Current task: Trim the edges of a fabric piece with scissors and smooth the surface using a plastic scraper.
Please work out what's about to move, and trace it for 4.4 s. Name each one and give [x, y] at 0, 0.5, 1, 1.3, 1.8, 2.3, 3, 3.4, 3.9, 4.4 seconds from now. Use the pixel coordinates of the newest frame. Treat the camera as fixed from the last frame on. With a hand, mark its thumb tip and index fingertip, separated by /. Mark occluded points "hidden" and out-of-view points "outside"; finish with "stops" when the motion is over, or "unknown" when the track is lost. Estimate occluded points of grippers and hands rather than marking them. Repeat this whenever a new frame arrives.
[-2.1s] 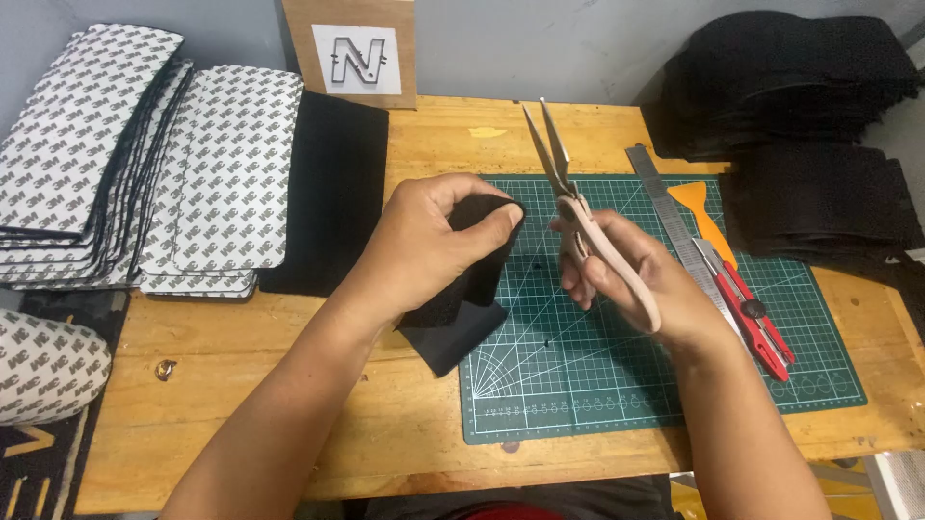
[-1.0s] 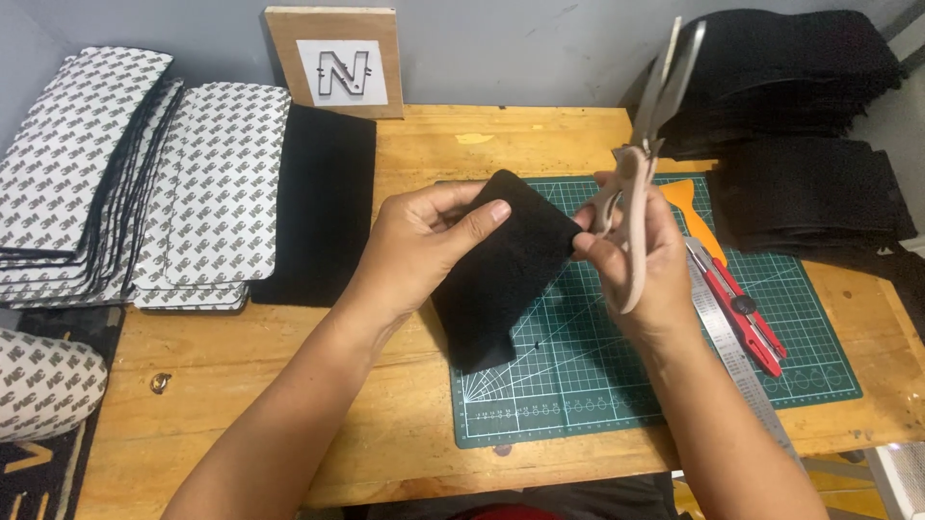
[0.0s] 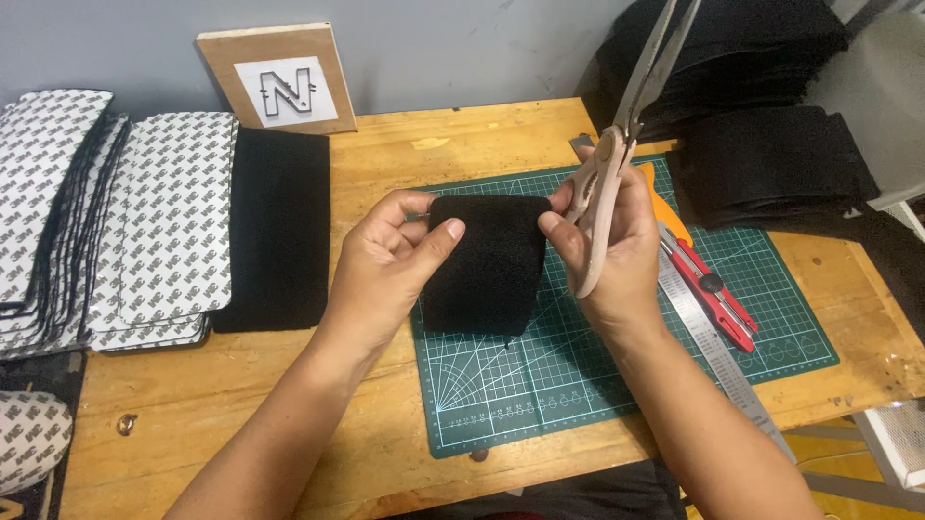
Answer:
black rounded rectangular fabric piece: [487, 267] [484, 258] [488, 273] [485, 269] [486, 270] [475, 265] [451, 290] [444, 298] [446, 295] [454, 283]
scissors with beige handles: [611, 149] [602, 144] [613, 146] [611, 150] [607, 149] [572, 160] [513, 205] [502, 214] [508, 217] [548, 179]
left hand: [454, 227]/[449, 205] [449, 213]/[451, 192] [459, 232]/[452, 207] [447, 228]/[437, 210] [456, 228]/[445, 210] [453, 211]/[457, 191] [453, 214]/[450, 199] [448, 205]/[451, 202] [430, 202]/[433, 192] [437, 202]/[435, 190]
right hand: [539, 215]/[590, 149] [532, 216]/[571, 158] [539, 210]/[585, 154] [538, 219]/[588, 154] [537, 217]/[582, 156] [521, 234]/[551, 169] [484, 276]/[500, 208] [489, 278]/[491, 219] [492, 290]/[494, 225] [506, 258]/[523, 195]

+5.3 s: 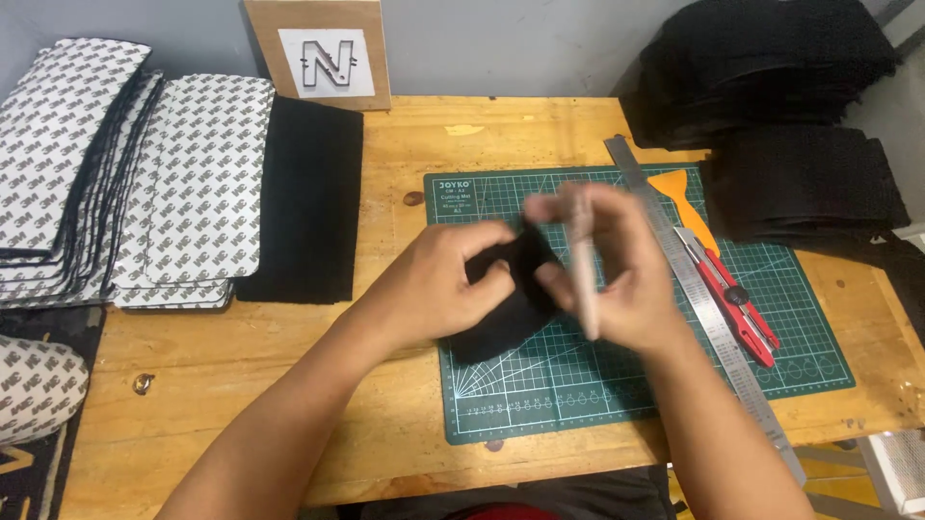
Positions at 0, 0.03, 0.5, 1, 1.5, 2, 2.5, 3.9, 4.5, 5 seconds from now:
black rounded rectangular fabric piece: [513, 303] [510, 309] [537, 210] [476, 237] [481, 269] [504, 236] [502, 227] [509, 235] stops
scissors with beige handles: [581, 228] [553, 239] [679, 132] [558, 193] [552, 196] [588, 167] [589, 165] [627, 157] stops
left hand: [505, 272]/[525, 264] [506, 273]/[523, 265] [454, 207]/[438, 204] [426, 147]/[421, 133] [492, 216]/[492, 190] [497, 211]/[492, 153] [478, 187]/[479, 163] [482, 185]/[503, 175] [481, 198]/[498, 174] [496, 208]/[500, 176]
right hand: [528, 276]/[568, 189] [524, 277]/[555, 194] [618, 196]/[663, 148] [551, 255]/[562, 204] [526, 260]/[542, 204] [545, 230]/[574, 189] [543, 229]/[577, 183] [558, 220]/[608, 172] [559, 220]/[611, 178] [562, 222]/[615, 176]

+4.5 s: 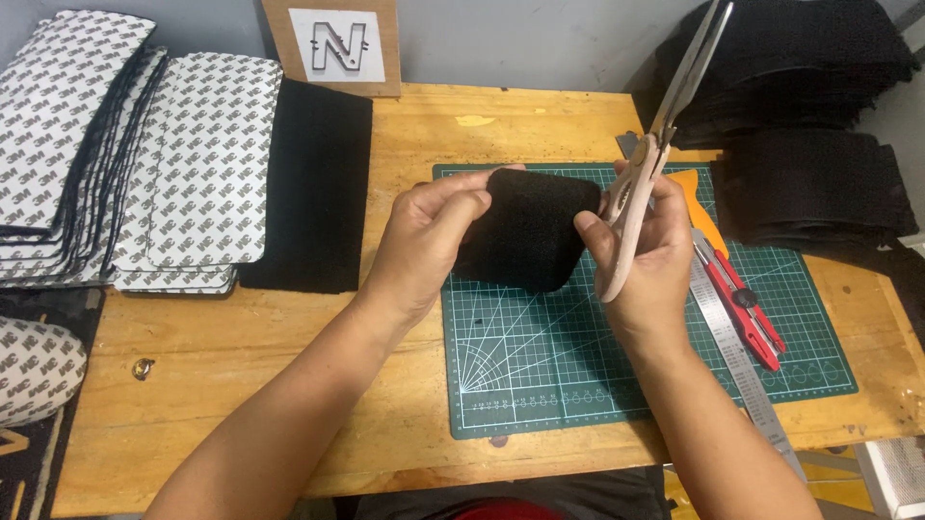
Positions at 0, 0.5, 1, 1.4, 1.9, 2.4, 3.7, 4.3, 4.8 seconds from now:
black rounded rectangular fabric piece: [526, 230] [531, 232] [532, 238] [547, 233] [467, 179] [453, 167] [453, 267] [368, 347] [361, 355]
scissors with beige handles: [649, 153] [655, 157] [674, 156] [684, 144] [628, 194] [628, 216] stops
orange plastic scraper: [697, 204] [697, 204] [697, 204] [697, 204] [697, 204] [697, 204] [710, 197] [708, 155] [525, 382]
left hand: [500, 192]/[517, 167] [513, 202]/[518, 169] [515, 205]/[518, 172] [519, 232]/[526, 213] [435, 133]/[437, 111] [418, 122]/[418, 108] [417, 225]/[417, 192] [323, 316]/[320, 255] [319, 325]/[318, 266]
right hand: [575, 217]/[630, 176] [579, 220]/[635, 174] [586, 213]/[653, 163] [601, 195]/[660, 157] [634, 234]/[654, 201] [634, 258]/[651, 223] [691, 219]/[706, 218] [701, 178]/[711, 146] [528, 458]/[518, 389]

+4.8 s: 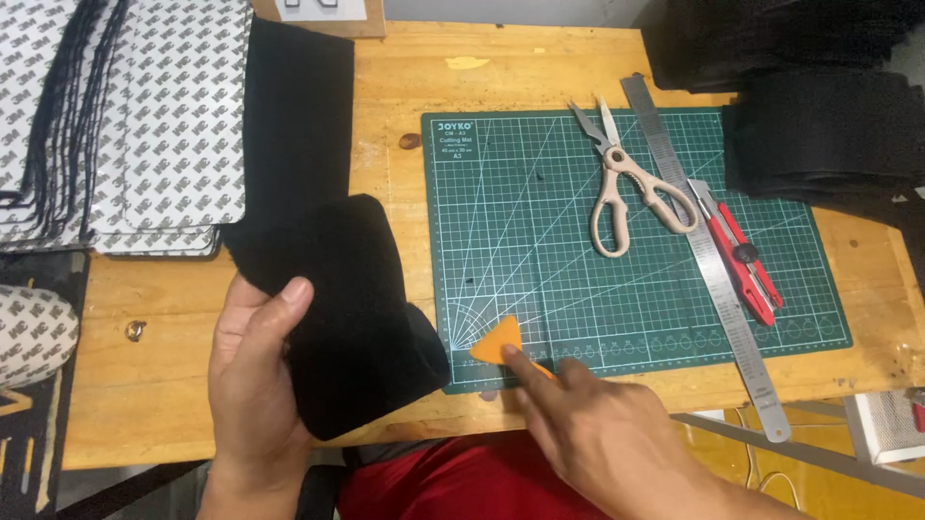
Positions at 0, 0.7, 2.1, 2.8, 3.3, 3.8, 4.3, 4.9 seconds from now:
black rounded rectangular fabric piece: [347, 318] [391, 338] [481, 349] [502, 288] [530, 284] [515, 278] [510, 265] [510, 266]
orange plastic scraper: [506, 350] [569, 237] [654, 212] [670, 268] [642, 280] [597, 274] [566, 272] [496, 204]
left hand: [301, 290]/[299, 227] [349, 306]/[353, 258] [448, 295]/[456, 250] [443, 224]/[449, 195] [507, 203]/[499, 177] [527, 322]/[510, 291] [525, 334]/[509, 288] [523, 339]/[512, 297]
right hand: [518, 413]/[509, 347] [557, 262]/[554, 232] [574, 255]/[573, 222] [618, 325]/[570, 321] [594, 326]/[585, 313] [554, 314]/[561, 277] [549, 343]/[549, 283] [526, 282]/[516, 241]

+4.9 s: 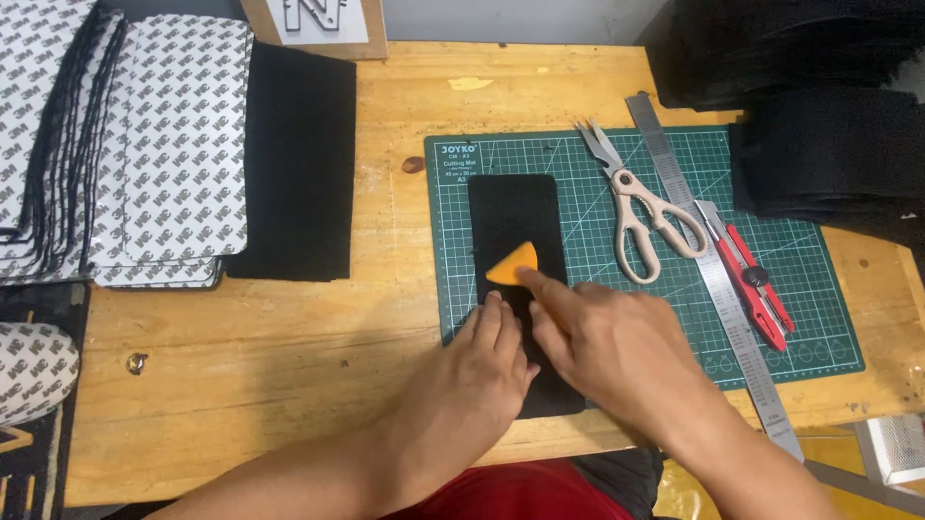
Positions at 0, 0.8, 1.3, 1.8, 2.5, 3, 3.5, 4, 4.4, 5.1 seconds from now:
orange plastic scraper: [520, 270] [517, 263] [531, 280] [521, 231] [507, 245] [496, 232] [530, 252] [540, 269] [550, 229] [548, 297]
left hand: [535, 369]/[522, 325] [517, 366]/[535, 330] [523, 362]/[529, 330] [538, 370]/[518, 333] stops
right hand: [537, 312]/[526, 268] [526, 299]/[521, 262] [537, 318]/[532, 277] [533, 255]/[521, 228] [515, 273]/[510, 239] [499, 256]/[498, 226] [543, 279]/[535, 248] [546, 299]/[541, 262] [556, 249]/[553, 237] [552, 337]/[552, 291]

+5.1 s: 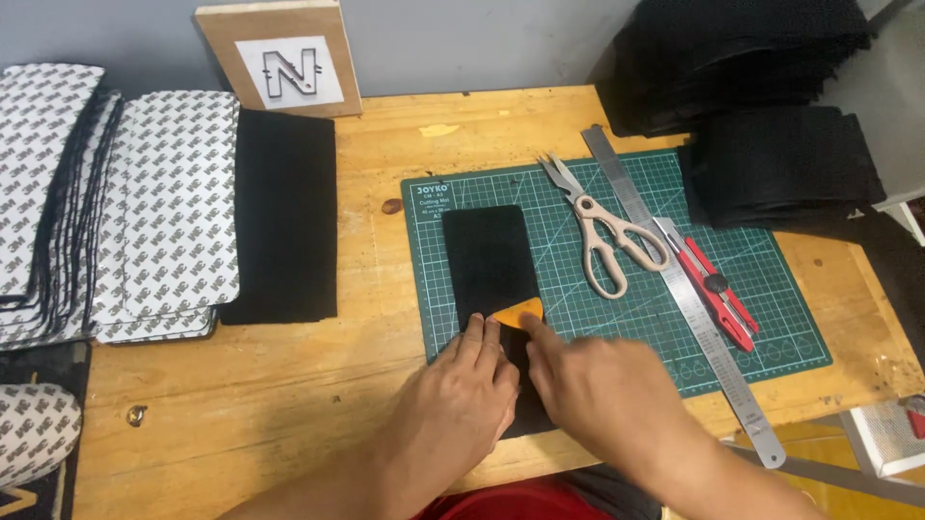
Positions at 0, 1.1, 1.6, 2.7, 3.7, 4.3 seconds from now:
orange plastic scraper: [523, 316] [502, 269] [493, 264] [477, 218] [523, 278] [523, 274]
right hand: [530, 354]/[527, 310] [508, 296]/[507, 267] [500, 292]/[495, 260] [482, 237]/[482, 223] [530, 302]/[526, 274] [532, 300]/[525, 271]

